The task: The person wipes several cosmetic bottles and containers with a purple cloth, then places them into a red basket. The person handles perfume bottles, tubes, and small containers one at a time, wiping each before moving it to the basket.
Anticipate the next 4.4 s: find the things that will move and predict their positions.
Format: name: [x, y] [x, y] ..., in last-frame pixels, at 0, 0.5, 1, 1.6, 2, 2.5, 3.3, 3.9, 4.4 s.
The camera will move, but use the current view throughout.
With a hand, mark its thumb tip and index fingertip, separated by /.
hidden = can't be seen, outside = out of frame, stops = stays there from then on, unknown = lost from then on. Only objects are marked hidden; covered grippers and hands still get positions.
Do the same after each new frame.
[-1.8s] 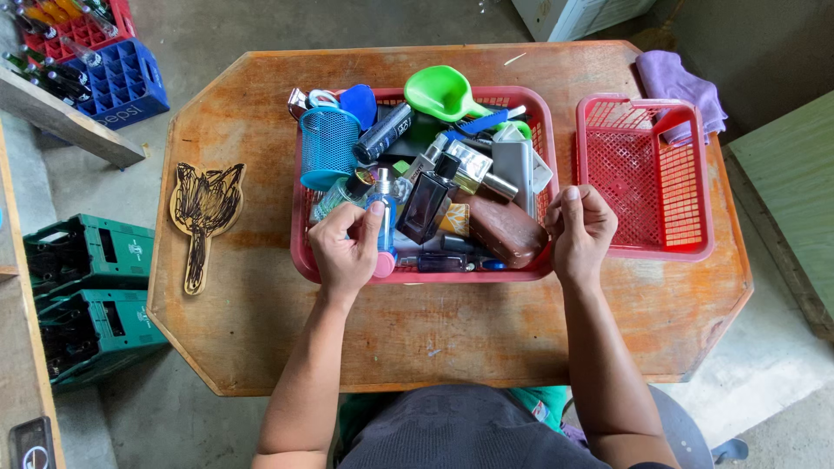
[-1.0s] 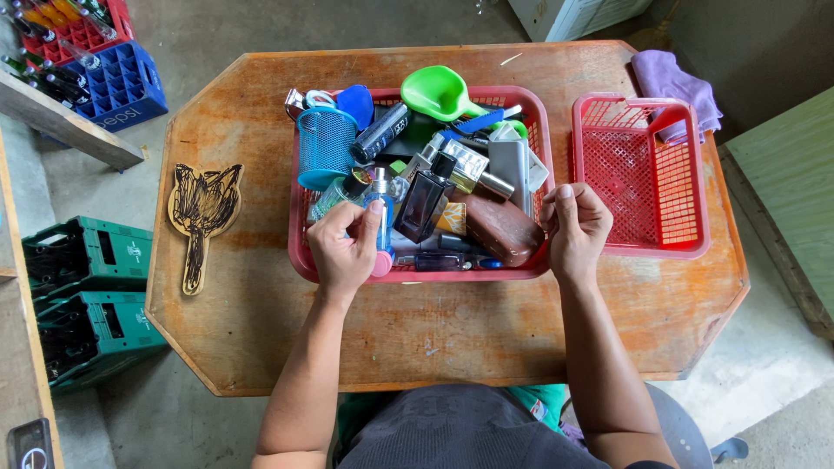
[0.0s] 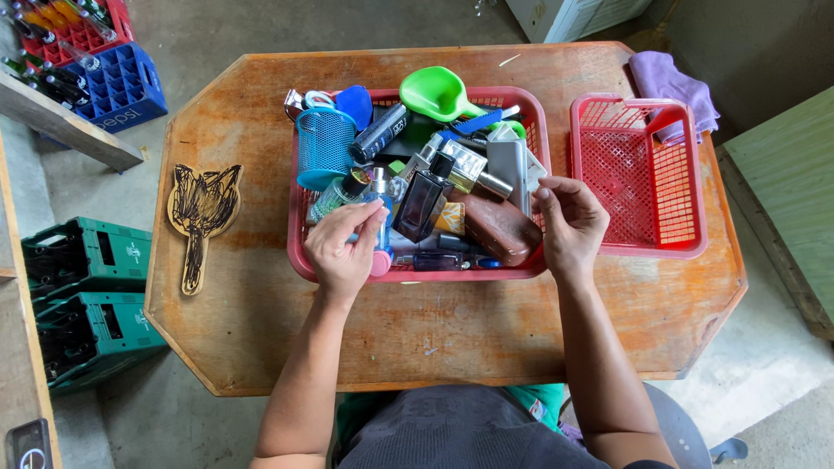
clear square perfume bottle with silver cap: [465, 167] [465, 167] [470, 174] [485, 267] [471, 254] [472, 252] [478, 285] [487, 287] [490, 270]
left hand: [383, 212]/[376, 202] [399, 249]/[374, 212] [416, 241]/[389, 196] [464, 275]/[460, 218] [452, 265]/[453, 230] [449, 253]/[453, 229] [498, 309]/[497, 287] [505, 303]/[496, 268] [508, 287]/[506, 269]
right hand: [543, 190]/[542, 183] [482, 194]/[492, 147] [478, 203]/[490, 163] [491, 293]/[493, 241] [512, 254]/[513, 232] [524, 256]/[517, 251] [506, 263]/[511, 263] [512, 247]/[511, 267] [667, 162]/[665, 159]

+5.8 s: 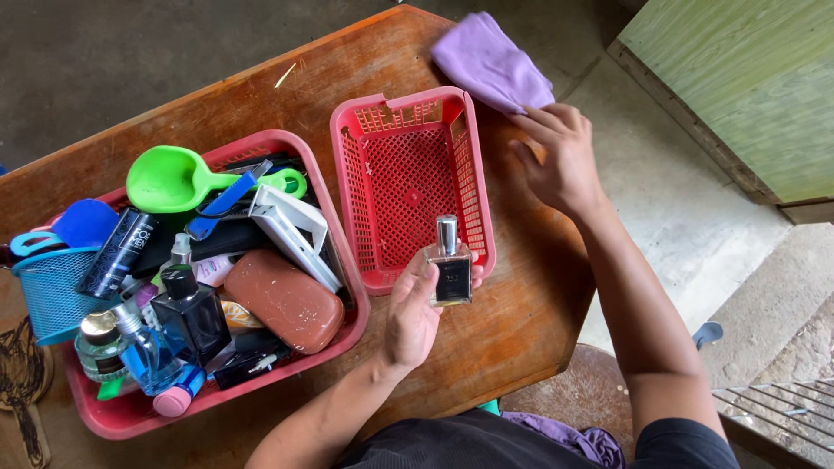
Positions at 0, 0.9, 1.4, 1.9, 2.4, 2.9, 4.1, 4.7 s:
clear square perfume bottle with silver cap: [451, 272] [305, 380] [380, 404] [394, 382] [390, 383] [386, 384] [390, 394] [391, 382]
purple cloth: [494, 65] [257, 468] [386, 410] [431, 407] [384, 411] [433, 382] [409, 425] [395, 410]
left hand: [431, 265]/[461, 247] [313, 411]/[303, 356] [388, 424]/[373, 375] [401, 402]/[395, 352] [405, 391]/[385, 356] [390, 381]/[394, 347] [407, 394]/[402, 355] [407, 386]/[410, 355]
right hand: [515, 146]/[515, 115] [324, 430]/[316, 377] [424, 388]/[431, 343] [478, 375]/[443, 331] [412, 383]/[409, 352] [475, 357]/[455, 347] [426, 379]/[421, 363] [423, 384]/[420, 376]

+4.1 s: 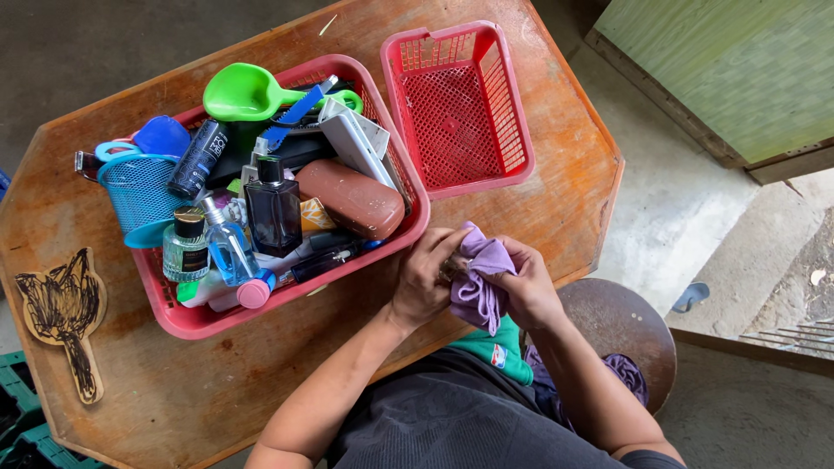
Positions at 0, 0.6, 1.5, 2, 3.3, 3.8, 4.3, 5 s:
clear square perfume bottle with silver cap: [455, 267] [456, 255] [458, 237] [466, 236] [495, 239] [512, 246] [507, 148] [498, 162]
purple cloth: [481, 276] [480, 238] [492, 235] [498, 244] [508, 262] [533, 223] [533, 222] [540, 234]
left hand: [468, 270]/[467, 226] [465, 269]/[471, 232] [469, 248]/[464, 225] [472, 241]/[453, 207] [520, 272]/[492, 217] [540, 276]/[512, 223] [533, 161]/[496, 133] [530, 227]/[497, 156]
right hand: [481, 264]/[475, 252] [486, 253]/[483, 245] [484, 254]/[485, 240] [510, 255]/[500, 224] [525, 252]/[498, 232] [542, 222]/[532, 200] [557, 209]/[559, 188] [564, 230]/[555, 206]

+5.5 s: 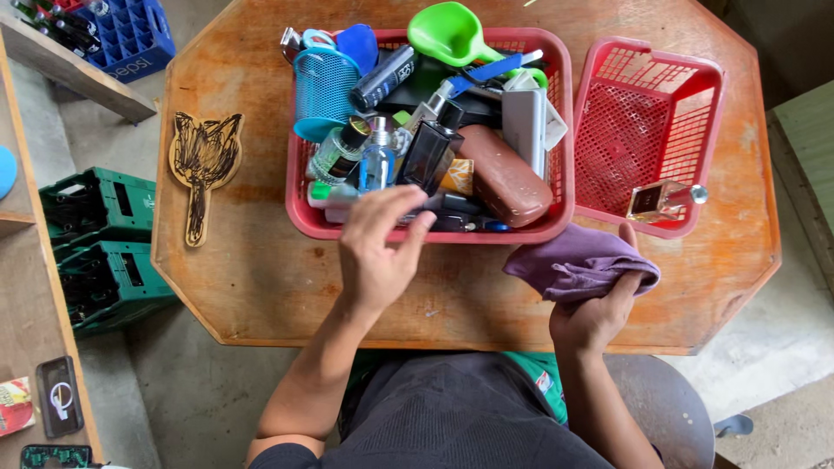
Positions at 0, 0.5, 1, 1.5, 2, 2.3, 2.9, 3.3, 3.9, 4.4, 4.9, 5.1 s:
purple cloth: [580, 264] [576, 261] [559, 266] [625, 248] [613, 272] [600, 272] [622, 288] [648, 271] [633, 290] [602, 322] [631, 284] [628, 283]
dark perfume bottle with black cap: [429, 154] [434, 144] [558, 214] [582, 261] [560, 275] [557, 288] [585, 259] [581, 274] [582, 290] [622, 295] [663, 175] [660, 140]
left hand: [432, 212]/[422, 192] [448, 165]/[425, 135] [559, 231]/[568, 177] [599, 276]/[602, 237] [597, 329]/[595, 242] [595, 335]/[585, 253] [606, 276]/[608, 242] [614, 300]/[616, 255] [604, 316]/[616, 262] [651, 328]/[652, 267] [697, 203]/[688, 152] [683, 157]/[683, 114]
right hand: [646, 265]/[629, 225] [640, 263]/[627, 223] [533, 299]/[572, 251] [633, 243]/[641, 224] [604, 277]/[619, 250] [607, 265]/[609, 252] [590, 311]/[635, 276] [647, 278]/[707, 238] [630, 281]/[641, 257] [649, 303]/[629, 268] [654, 265]/[649, 258] [650, 263]/[646, 254]

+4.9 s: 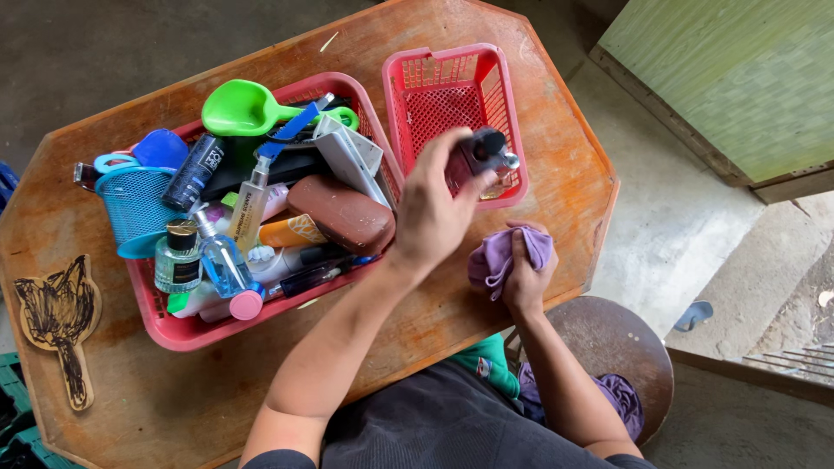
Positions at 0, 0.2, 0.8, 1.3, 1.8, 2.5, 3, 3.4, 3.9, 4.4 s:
purple cloth: [506, 257] [501, 257] [498, 253] [492, 257] [412, 290] [390, 288] [437, 219] [460, 238] [479, 242] [479, 246]
dark perfume bottle with black cap: [476, 158] [474, 123] [488, 133] [495, 131] stops
slim spray bottle of pale yellow perfume: [249, 211] [249, 211] [249, 211] [249, 211] [249, 211] [233, 194] [362, 246] [416, 272] [423, 260] [437, 258]
left hand: [491, 178]/[463, 140] [483, 136]/[465, 102] [490, 150]/[480, 113] [464, 220]/[461, 166] [216, 234]/[201, 210] [233, 215]/[210, 192] [354, 268]/[346, 223] [411, 289]/[409, 253] [427, 274]/[421, 235] [451, 264]/[436, 233]
right hand: [515, 232]/[511, 227] [509, 233]/[505, 226] [504, 231]/[503, 223] [496, 234]/[498, 223] [418, 268]/[419, 249] [397, 268]/[400, 244] [481, 238]/[474, 180] [476, 198]/[456, 198] [531, 227]/[492, 191] [526, 219]/[471, 197]

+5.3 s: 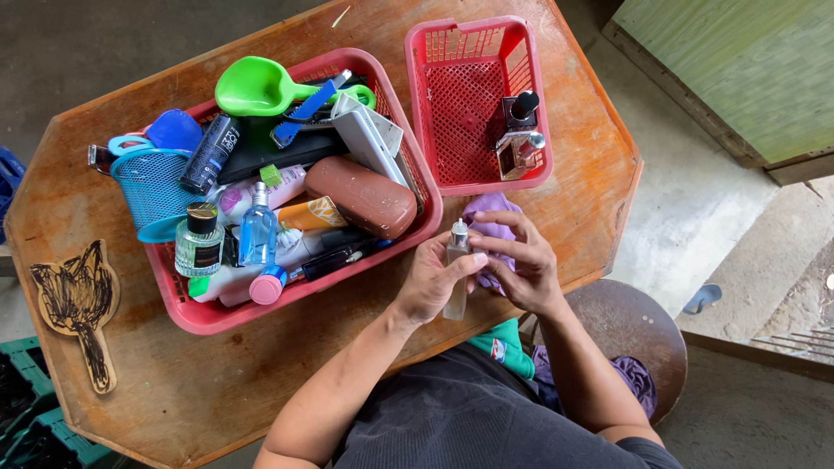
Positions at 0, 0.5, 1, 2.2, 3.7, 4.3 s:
purple cloth: [493, 228] [493, 228] [493, 228] [497, 260] [503, 271] [491, 295]
slim spray bottle of pale yellow perfume: [456, 274] [466, 265] [463, 271] [461, 242] [466, 256] [462, 272]
left hand: [481, 259]/[485, 247] [489, 282]/[483, 243] [479, 287]/[474, 253] [475, 256]/[474, 220] [486, 276]/[473, 238] [476, 286]/[482, 258]
right hand: [481, 258]/[475, 239] [501, 253]/[488, 232] [502, 272]/[479, 253] [519, 258]/[509, 229] [520, 272]/[516, 244] [504, 273]/[503, 265]

